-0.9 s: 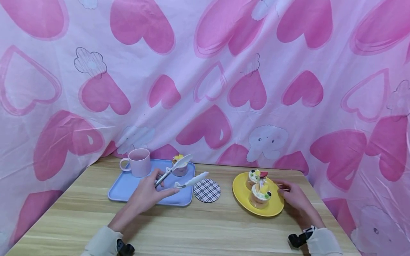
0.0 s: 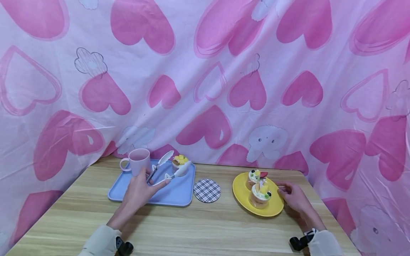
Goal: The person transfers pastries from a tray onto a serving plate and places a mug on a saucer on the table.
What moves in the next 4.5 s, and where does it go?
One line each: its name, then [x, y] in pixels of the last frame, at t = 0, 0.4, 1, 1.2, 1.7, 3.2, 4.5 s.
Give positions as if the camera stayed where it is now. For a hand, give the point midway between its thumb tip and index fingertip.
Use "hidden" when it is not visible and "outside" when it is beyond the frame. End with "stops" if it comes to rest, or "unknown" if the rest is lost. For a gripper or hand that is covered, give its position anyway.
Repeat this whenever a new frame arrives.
metal tongs with white tips: [160, 174] [161, 176] [164, 174] [163, 174] [163, 176] [167, 174] [181, 176]
cupcake topped with yellow fruit: [181, 164] [181, 164] [181, 164] [180, 164] [181, 164] [184, 162] [201, 165]
left hand: [159, 178] [161, 180] [163, 180] [163, 180] [162, 182] [166, 181] [182, 182]

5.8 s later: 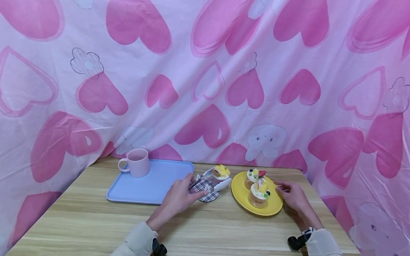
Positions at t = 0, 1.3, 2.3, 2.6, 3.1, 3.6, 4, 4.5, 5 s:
metal tongs with white tips: [203, 185] [217, 186] [217, 188] [215, 191] [212, 190] [199, 183] [187, 180] [170, 181] [158, 190]
cupcake topped with yellow fruit: [221, 175] [237, 178] [243, 180] [246, 185] stops
left hand: [202, 190] [219, 191] [219, 193] [216, 195] [212, 193] [200, 188] [188, 186] [171, 188] [158, 196]

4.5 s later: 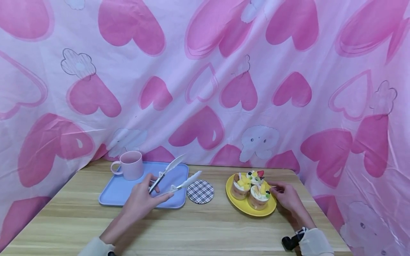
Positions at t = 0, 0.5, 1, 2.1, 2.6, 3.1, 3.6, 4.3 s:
metal tongs with white tips: [165, 183] [152, 193] [146, 198] [133, 208] stops
left hand: [165, 191] [152, 198] [144, 205] [130, 217] [123, 191] [110, 170] [106, 168] [114, 169]
right hand: [272, 188] [273, 188] [272, 188] [277, 175] [263, 161] [233, 166] [215, 180] [210, 188]

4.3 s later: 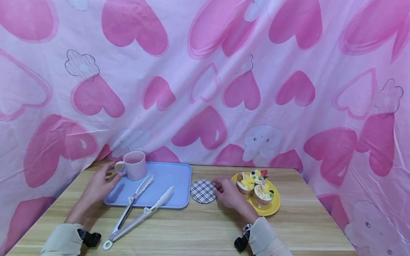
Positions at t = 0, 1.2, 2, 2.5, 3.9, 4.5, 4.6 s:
pink mug: [135, 166] [135, 168] [135, 169] [136, 169] [147, 163] [158, 162] [161, 162]
left hand: [118, 169] [121, 171] [122, 171] [122, 170] [134, 164] [145, 162] [148, 161]

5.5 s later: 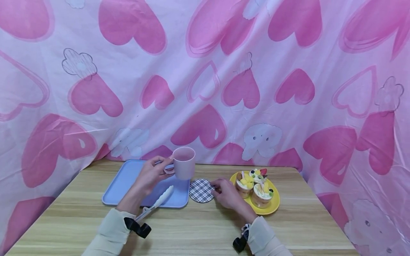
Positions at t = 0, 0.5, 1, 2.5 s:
pink mug: [184, 163] [190, 164] [196, 172] [203, 180]
left hand: [170, 161] [176, 162] [184, 168] [192, 177]

